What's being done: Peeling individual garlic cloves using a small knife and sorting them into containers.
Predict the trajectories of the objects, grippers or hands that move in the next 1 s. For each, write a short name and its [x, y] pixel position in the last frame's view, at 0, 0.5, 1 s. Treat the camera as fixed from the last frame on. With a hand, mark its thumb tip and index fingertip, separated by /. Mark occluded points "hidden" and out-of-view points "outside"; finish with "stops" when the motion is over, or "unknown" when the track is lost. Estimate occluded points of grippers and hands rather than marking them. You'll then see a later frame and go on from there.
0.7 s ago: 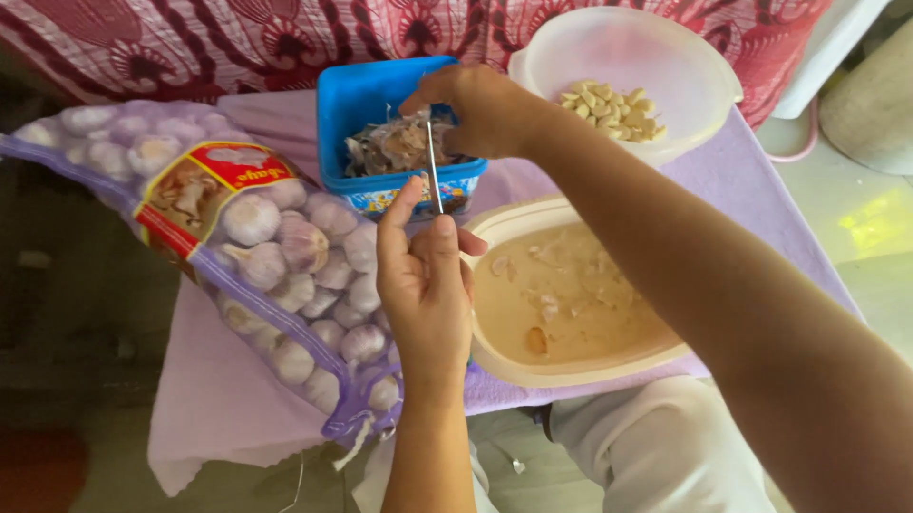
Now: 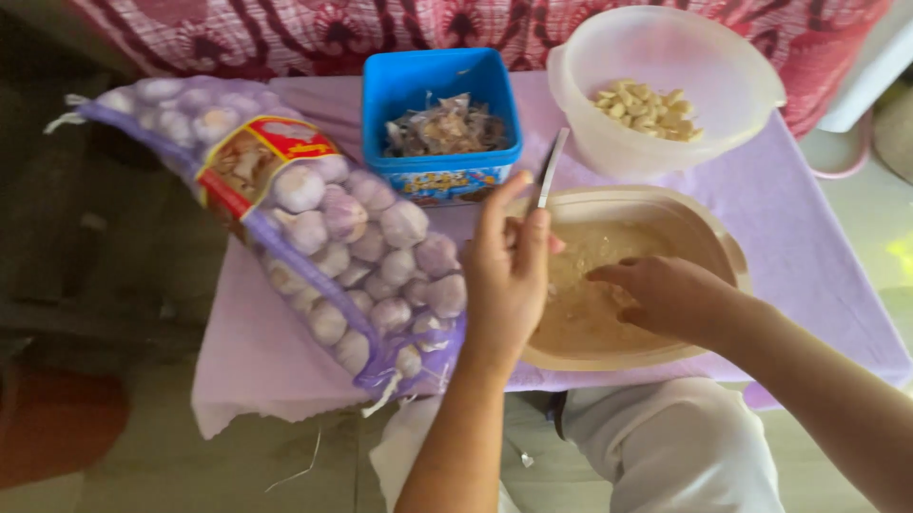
small paring knife: [546, 178] [558, 195] [565, 197]
left hand: [537, 215]/[525, 177] [556, 222]/[545, 182] [561, 223]/[548, 181]
right hand: [618, 301]/[605, 279] [617, 279]/[612, 280] [616, 310]/[578, 292]

